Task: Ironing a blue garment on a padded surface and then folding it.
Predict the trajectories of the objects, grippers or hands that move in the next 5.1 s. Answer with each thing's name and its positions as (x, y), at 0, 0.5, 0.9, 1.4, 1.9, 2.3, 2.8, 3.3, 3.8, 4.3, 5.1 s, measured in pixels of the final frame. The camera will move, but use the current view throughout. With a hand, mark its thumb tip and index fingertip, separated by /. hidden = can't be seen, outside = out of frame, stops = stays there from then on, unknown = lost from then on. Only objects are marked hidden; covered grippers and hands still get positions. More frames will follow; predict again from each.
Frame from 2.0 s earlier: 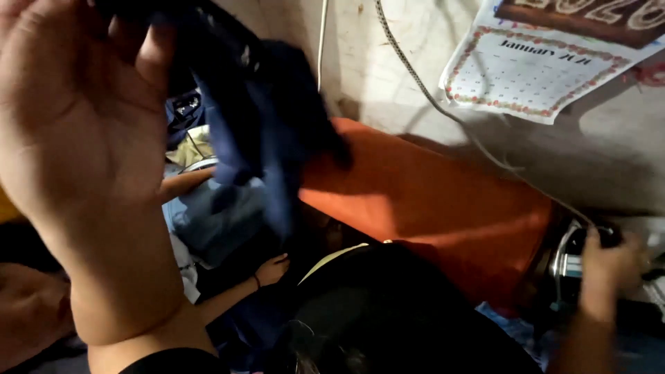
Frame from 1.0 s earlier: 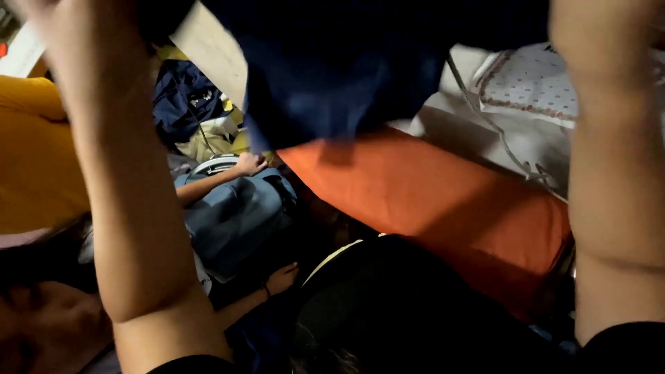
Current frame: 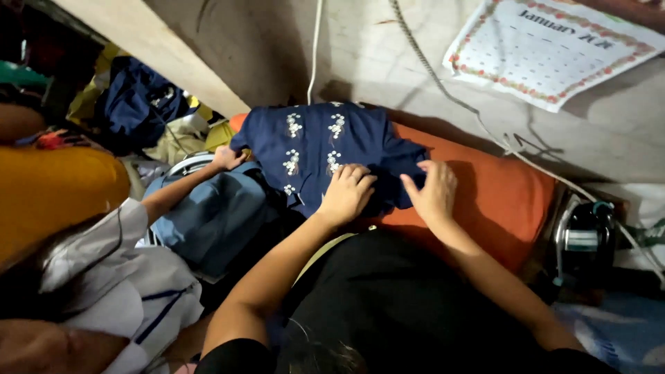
navy blue embroidered shirt: (327, 151) (342, 176) (321, 161) (324, 233) (374, 194) (374, 188) (376, 185) (358, 182) (368, 186) (375, 186) (383, 188)
left hand: (372, 190)/(375, 176) (383, 144)/(394, 131) (307, 142)/(302, 134) (262, 220)/(255, 211) (354, 149)/(344, 150) (351, 144)/(341, 145) (349, 148)/(353, 140) (354, 154)/(356, 142) (345, 154)/(336, 151) (342, 163)/(352, 143) (343, 162)/(347, 138)
right hand: (403, 179)/(420, 168) (381, 218)/(391, 230) (368, 187)/(375, 179) (401, 178)/(394, 172) (419, 182)/(424, 185) (416, 180)/(425, 180) (418, 205)/(416, 197) (368, 172)/(372, 154) (395, 167)/(409, 164) (401, 158)/(416, 162) (571, 206)/(615, 209)

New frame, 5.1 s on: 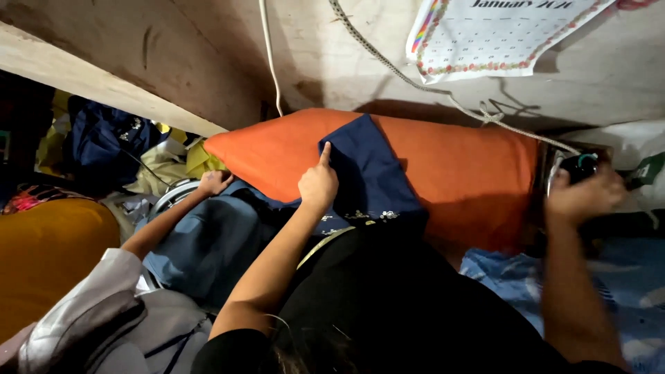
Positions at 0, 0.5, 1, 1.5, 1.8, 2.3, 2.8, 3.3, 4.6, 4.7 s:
navy blue embroidered shirt: (371, 187) (368, 183) (357, 188) (356, 193) (349, 194) (348, 202) (350, 202) (346, 202) (355, 200) (354, 200)
corded clothes iron with teal dial: (577, 187) (584, 199) (420, 174) (386, 162) (400, 171) (385, 168) (365, 170) (372, 169) (333, 167) (334, 168)
left hand: (326, 170)/(326, 143) (331, 163)/(323, 136) (330, 167)/(321, 142) (318, 168)/(312, 145) (318, 168)/(313, 146) (316, 183)/(300, 176) (317, 190)/(303, 184) (323, 191)/(311, 184) (320, 196)/(313, 196) (320, 198)/(313, 197)
right hand: (557, 169)/(600, 166) (580, 171)/(590, 200) (401, 194)/(425, 180) (365, 169)/(393, 157) (384, 182)/(412, 168) (370, 188)/(394, 167) (348, 186)/(370, 166) (355, 179)/(379, 167) (311, 179)/(335, 161) (311, 186)/(335, 165)

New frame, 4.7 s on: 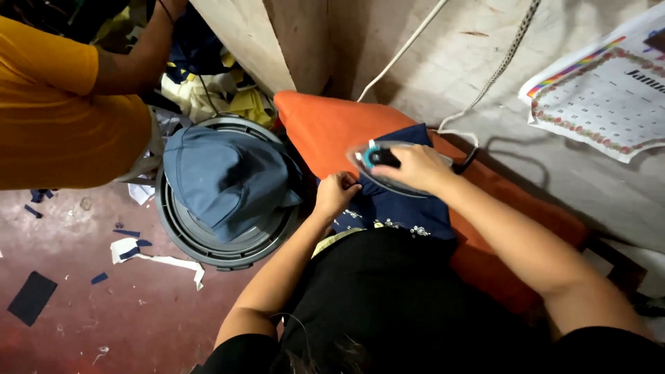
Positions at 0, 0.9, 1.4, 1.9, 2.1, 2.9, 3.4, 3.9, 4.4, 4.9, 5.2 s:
corded clothes iron with teal dial: (399, 166) (397, 155) (418, 152) (434, 162) (411, 150) (442, 170) (429, 148) (417, 186) (426, 189) (407, 164) (428, 152)
left hand: (360, 189)/(353, 185) (360, 187)/(352, 185) (372, 172)/(361, 172) (366, 148)/(362, 151) stops
right hand: (371, 173)/(400, 164) (382, 145)/(396, 142) (403, 132)/(426, 140) (420, 143)/(439, 152) (395, 131)/(418, 141) (430, 146)/(445, 155) (419, 125)/(440, 138) (397, 189)/(423, 187) (407, 186)/(433, 184) (392, 147)/(413, 153) (415, 125)/(435, 139)

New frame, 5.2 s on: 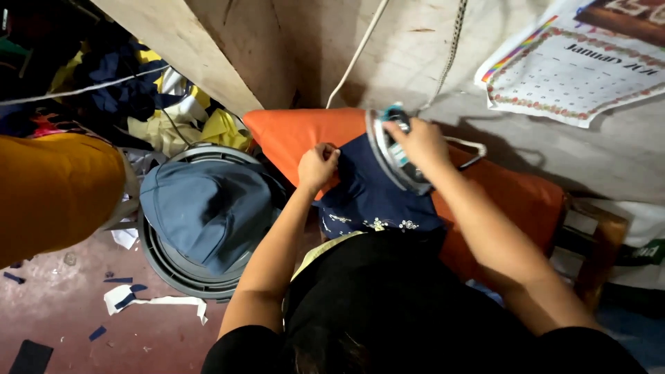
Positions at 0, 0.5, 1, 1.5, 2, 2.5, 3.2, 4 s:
navy blue embroidered shirt: (372, 199) (372, 192) (368, 196) (370, 199) (365, 202) (377, 197) (375, 195) (561, 236)
corded clothes iron with teal dial: (401, 149) (435, 187) (402, 155) (369, 152) (378, 164) (429, 153) (496, 206) (585, 260)
left hand: (338, 153)/(335, 156) (339, 152)/(336, 155) (339, 152)/(337, 154) (339, 151)/(337, 153) (340, 150)/(338, 151) (338, 153)/(335, 155) (332, 151)/(330, 151) (615, 182)/(611, 177)
right hand: (384, 125)/(406, 134) (425, 176)/(442, 180) (392, 133)/(411, 135) (361, 136)/(387, 140) (370, 155)/(390, 153) (412, 123)/(427, 136) (487, 172)/(497, 188) (593, 224)/(583, 258)

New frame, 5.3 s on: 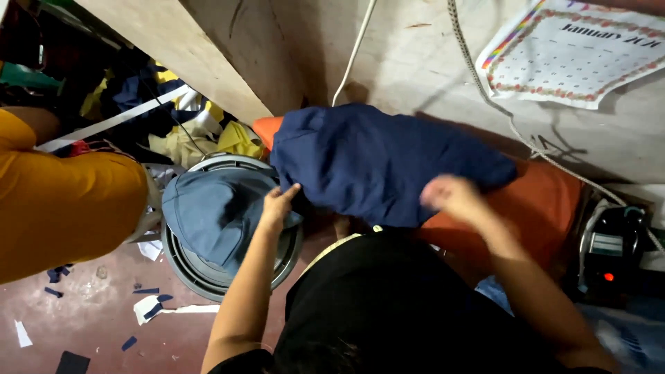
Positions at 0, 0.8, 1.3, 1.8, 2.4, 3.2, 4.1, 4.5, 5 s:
navy blue embroidered shirt: (374, 164) (353, 159) (321, 163) (261, 169) (161, 104) (322, 154) (369, 165) (364, 159) (356, 147)
left hand: (300, 181)/(292, 184) (252, 151)/(245, 147) (205, 150)/(194, 151) (276, 173)/(266, 168) (226, 171)/(220, 155) (374, 220)/(375, 211) (271, 158)/(268, 157) (274, 121)/(268, 121) (292, 130)/(268, 114)
right hand: (434, 202)/(429, 196) (437, 150)/(453, 142) (407, 141)/(408, 135) (242, 139)/(257, 129) (237, 81)/(243, 90) (380, 97)/(386, 101) (450, 149)/(474, 135) (448, 212)/(451, 204) (426, 173)/(446, 154)

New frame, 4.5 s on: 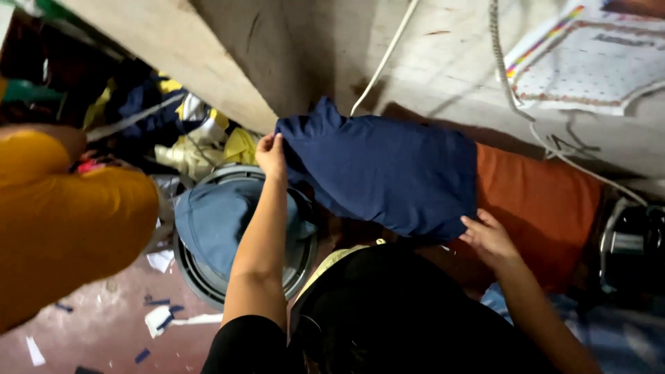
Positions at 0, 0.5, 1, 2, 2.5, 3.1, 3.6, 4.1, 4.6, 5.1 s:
navy blue embroidered shirt: (379, 171) (375, 163) (394, 163) (331, 171) (331, 171) (331, 171) (331, 171) (345, 160) (350, 165) (354, 161)
corded clothes iron with teal dial: (630, 245) (630, 245) (630, 245) (402, 175) (406, 170) (352, 135) (361, 146) (424, 168) (401, 149) (412, 149)
left hand: (282, 131)/(276, 131) (302, 141)/(278, 126) (363, 174)/(345, 143) (301, 176)/(279, 162) (250, 186)/(236, 178) (318, 155)/(302, 131) (315, 160)/(300, 136) (313, 115)/(303, 109) (323, 109)/(318, 106) (324, 123)/(321, 106)
right hand: (460, 217)/(463, 209) (438, 180)/(458, 161) (532, 192)/(572, 184) (395, 172)/(407, 162) (405, 154)/(421, 151) (347, 120)/(369, 125) (354, 133)/(373, 136) (420, 149)/(433, 153) (394, 132)/(411, 139) (403, 130)/(420, 140)

